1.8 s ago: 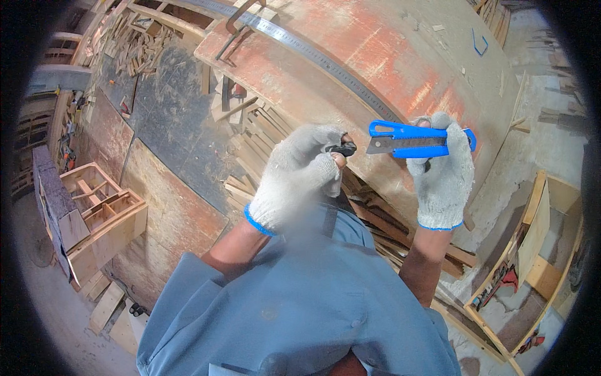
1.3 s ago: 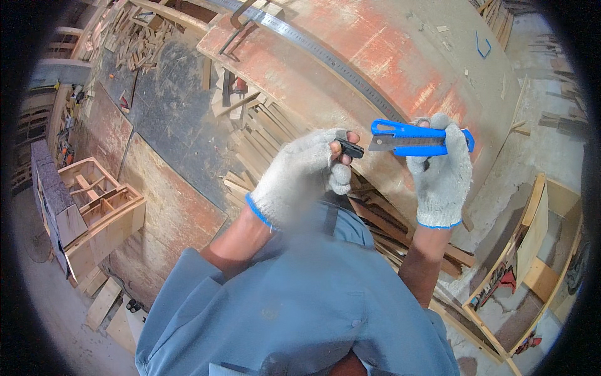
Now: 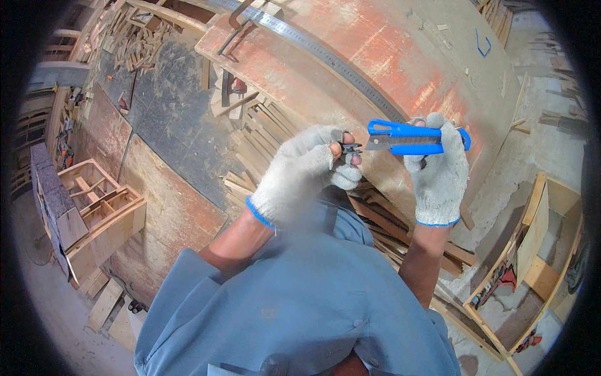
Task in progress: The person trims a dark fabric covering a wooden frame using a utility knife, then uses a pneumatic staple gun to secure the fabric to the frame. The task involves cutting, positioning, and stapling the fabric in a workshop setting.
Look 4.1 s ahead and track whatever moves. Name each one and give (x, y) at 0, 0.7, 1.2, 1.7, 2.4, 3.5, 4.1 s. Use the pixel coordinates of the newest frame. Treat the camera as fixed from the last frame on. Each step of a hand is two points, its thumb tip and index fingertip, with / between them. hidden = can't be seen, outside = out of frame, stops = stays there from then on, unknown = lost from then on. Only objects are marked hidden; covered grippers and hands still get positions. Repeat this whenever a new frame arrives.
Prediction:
blue utility knife: (419, 139) (417, 139) (417, 139) (415, 140) (413, 139) (411, 141) (406, 146)
left hand: (334, 145)/(346, 135) (336, 151)/(345, 133) (342, 153)/(347, 138) stops
right hand: (451, 125)/(431, 115) (451, 125)/(429, 117) (449, 126)/(429, 117) (441, 126)/(429, 117) (435, 124)/(421, 114) (424, 126)/(415, 118) (423, 133)/(413, 124)

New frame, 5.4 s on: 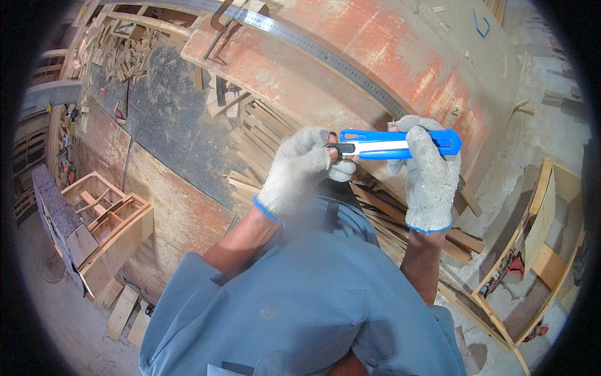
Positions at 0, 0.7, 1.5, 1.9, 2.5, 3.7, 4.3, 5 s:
blue utility knife: (401, 145) (401, 142) (411, 141) (413, 139) (403, 138) (446, 170) (447, 171) (447, 163)
small black knife slider: (342, 149) (343, 148) (344, 143) (344, 140) (344, 145) (378, 186) (370, 180) (330, 131)
left hand: (332, 149)/(333, 141) (332, 148)/(334, 140) (335, 145)/(336, 135) (332, 140)/(335, 132) (332, 142)/(332, 137) (371, 195)/(374, 173) (366, 190)/(363, 166) (319, 148)/(312, 121)
right hand: (414, 130)/(405, 121) (414, 127)/(406, 118) (424, 130)/(415, 119) (432, 120)/(419, 112) (423, 122)/(410, 116) (470, 163)/(459, 149) (475, 163)/(462, 148) (479, 152)/(460, 139)

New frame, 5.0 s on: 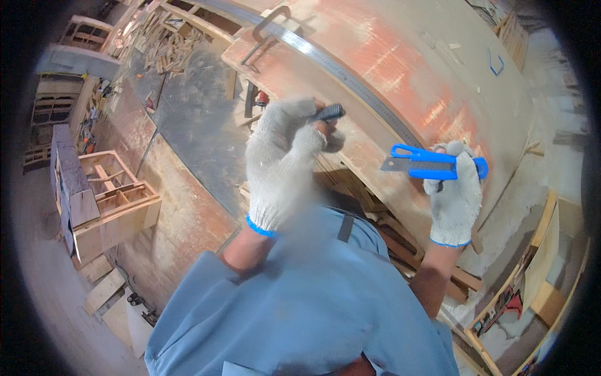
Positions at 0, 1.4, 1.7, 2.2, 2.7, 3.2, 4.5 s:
blue utility knife: (439, 165) (277, 96) (258, 120) (241, 144) (231, 149) (227, 145) (194, 145)
small black knife slider: (330, 113) (162, 154) (180, 198) (184, 224) (179, 231) (183, 227) (168, 232)
left hand: (319, 124)/(317, 105) (155, 161)/(159, 156) (176, 205)/(176, 202) (180, 231)/(184, 227) (176, 235)/(182, 233) (186, 235)/(181, 231) (166, 240)/(170, 234)
right hand: (468, 153)/(451, 144) (275, 65)/(274, 76) (253, 93)/(252, 102) (229, 119)/(231, 126) (217, 127)/(222, 131) (211, 124)/(216, 128) (172, 118)/(177, 120)

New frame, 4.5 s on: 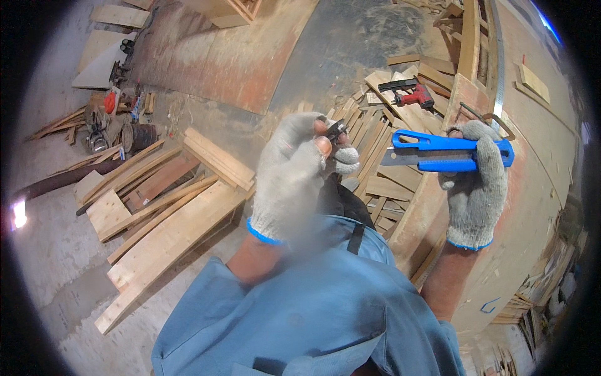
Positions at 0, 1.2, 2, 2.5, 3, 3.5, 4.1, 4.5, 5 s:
small black knife slider: (334, 131) (371, 145) (386, 147) (391, 149) (394, 150) (392, 153) (389, 159) (385, 162) (386, 165)
left hand: (330, 139)/(324, 125) (359, 156)/(358, 133) (369, 159)/(372, 138) (374, 159)/(380, 141) (378, 158)/(382, 143) (381, 163)/(379, 147) (375, 164)/(377, 151) stops
right hand: (488, 140)/(473, 125) (498, 139)/(479, 124) (490, 135)/(473, 120) (488, 129)/(471, 117) (484, 127)/(468, 115) (478, 131)/(465, 122) (474, 133)/(460, 124) (470, 138)/(456, 128) (466, 146)/(455, 136)

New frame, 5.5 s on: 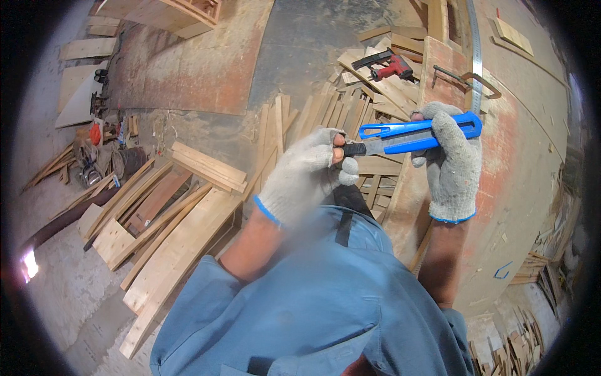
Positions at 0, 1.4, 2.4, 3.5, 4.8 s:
blue utility knife: (421, 134) (424, 135) (423, 146) (408, 153) (399, 156)
small black knife slider: (354, 149) (374, 140) (377, 150) (384, 177) (381, 183)
left hand: (336, 150)/(338, 139) (368, 139)/(369, 126) (368, 150)/(375, 134) (386, 177)/(391, 173) (374, 196)/(381, 162)
right hand: (442, 114)/(429, 105) (439, 116)/(433, 109) (434, 127)/(431, 123) (419, 122)/(410, 130) (402, 125)/(397, 131)

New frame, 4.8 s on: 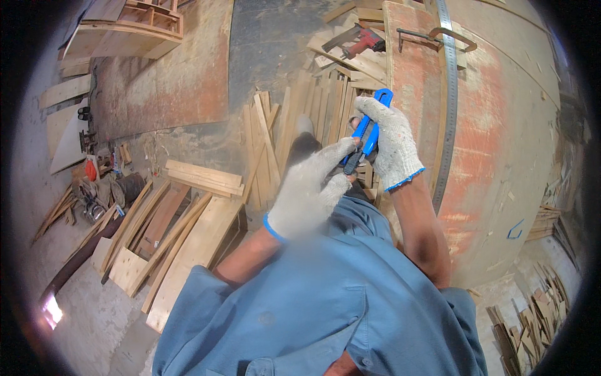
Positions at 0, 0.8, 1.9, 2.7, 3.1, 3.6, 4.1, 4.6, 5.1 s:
left hand: (345, 180)/(348, 141) (343, 181)/(352, 143) (348, 181)/(356, 151) (343, 175)/(352, 144) (343, 174)/(346, 146) (342, 177)/(343, 148) (345, 174)/(343, 145) (344, 178)/(345, 152) (345, 174)/(346, 145)
right hand: (365, 98)/(362, 105) (371, 95)/(363, 107) (370, 101)/(364, 114) (365, 106)/(356, 120) (361, 110)/(352, 123) (355, 118)/(348, 128) (355, 114)/(348, 121) (352, 119)/(343, 127) (354, 115)/(344, 123)

